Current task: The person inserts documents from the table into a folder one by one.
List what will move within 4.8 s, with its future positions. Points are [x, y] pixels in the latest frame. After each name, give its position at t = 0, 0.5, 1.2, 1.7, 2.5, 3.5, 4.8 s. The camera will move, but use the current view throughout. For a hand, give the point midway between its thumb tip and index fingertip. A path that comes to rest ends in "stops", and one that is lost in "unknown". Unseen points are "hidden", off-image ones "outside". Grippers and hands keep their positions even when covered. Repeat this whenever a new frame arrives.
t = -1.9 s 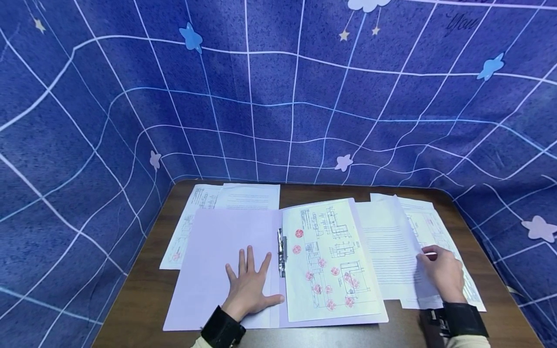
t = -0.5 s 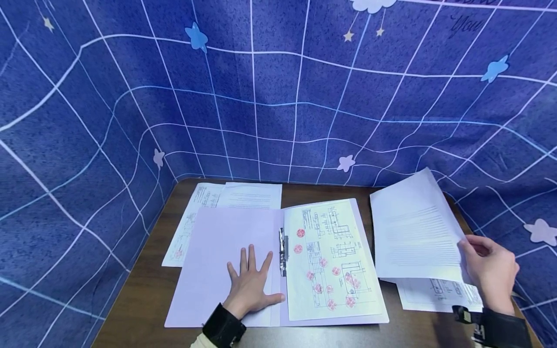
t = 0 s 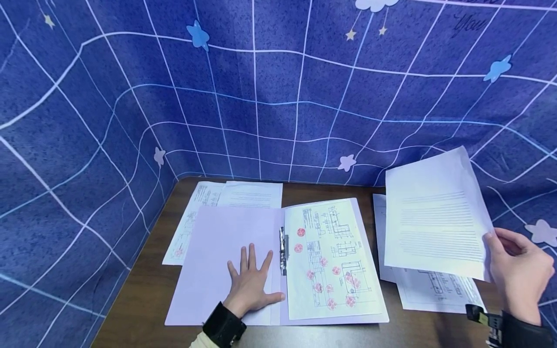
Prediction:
white sheet with printed text: [433, 217] [428, 217] [402, 223] [380, 230] [348, 243] [333, 251] [328, 257]
right hand: [489, 232] [485, 230] [452, 232] [425, 236] [387, 241] [366, 248] [359, 256]

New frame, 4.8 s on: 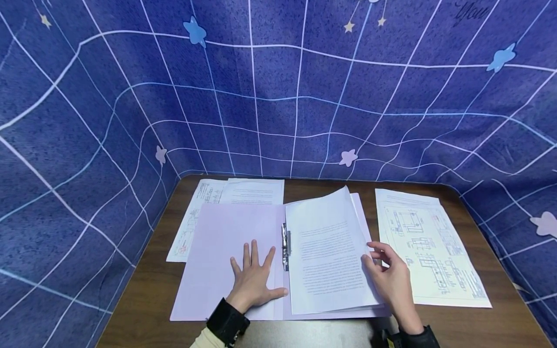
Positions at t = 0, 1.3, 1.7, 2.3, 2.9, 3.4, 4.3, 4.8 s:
right hand: [361, 251] [363, 259] [363, 261] [364, 262] [372, 256] [396, 247] [431, 252] [447, 254]

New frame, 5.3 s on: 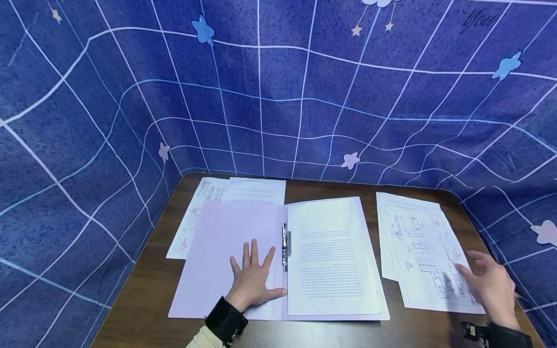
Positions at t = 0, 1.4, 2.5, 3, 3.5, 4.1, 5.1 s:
right hand: [461, 260] [457, 265] [453, 267] [451, 269] [451, 269] [450, 268] [461, 270]

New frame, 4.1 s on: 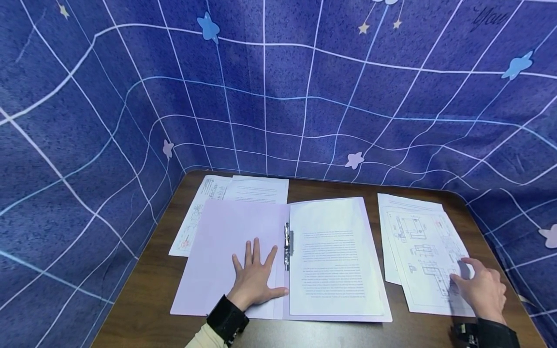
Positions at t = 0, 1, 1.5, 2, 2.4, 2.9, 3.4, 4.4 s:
white sheet with technical drawing: [433, 257] [433, 259] [433, 260] [434, 260] [435, 259] [437, 255] [441, 239] [438, 230]
right hand: [454, 271] [466, 273] [467, 274] [468, 277] [469, 276] [482, 265] [496, 253] [490, 243]

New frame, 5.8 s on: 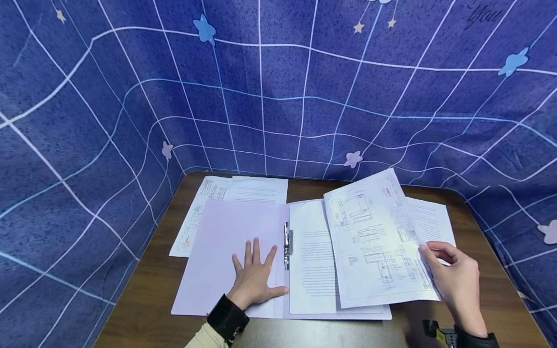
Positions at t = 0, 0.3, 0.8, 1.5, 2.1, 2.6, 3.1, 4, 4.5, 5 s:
white sheet with technical drawing: [377, 243] [362, 248] [347, 249] [336, 253] [330, 255] stops
right hand: [417, 247] [401, 247] [384, 248] [371, 252] [364, 257] stops

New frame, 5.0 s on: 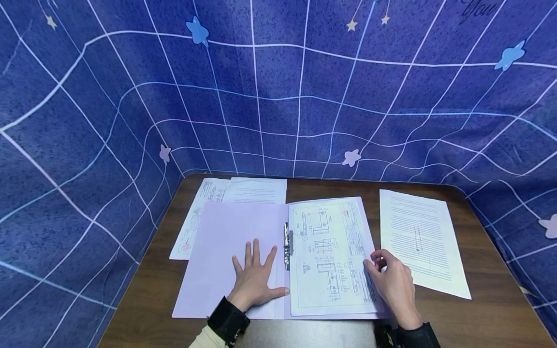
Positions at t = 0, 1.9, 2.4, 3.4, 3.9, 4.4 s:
right hand: [364, 260] [400, 246] [423, 247] [453, 252] stops

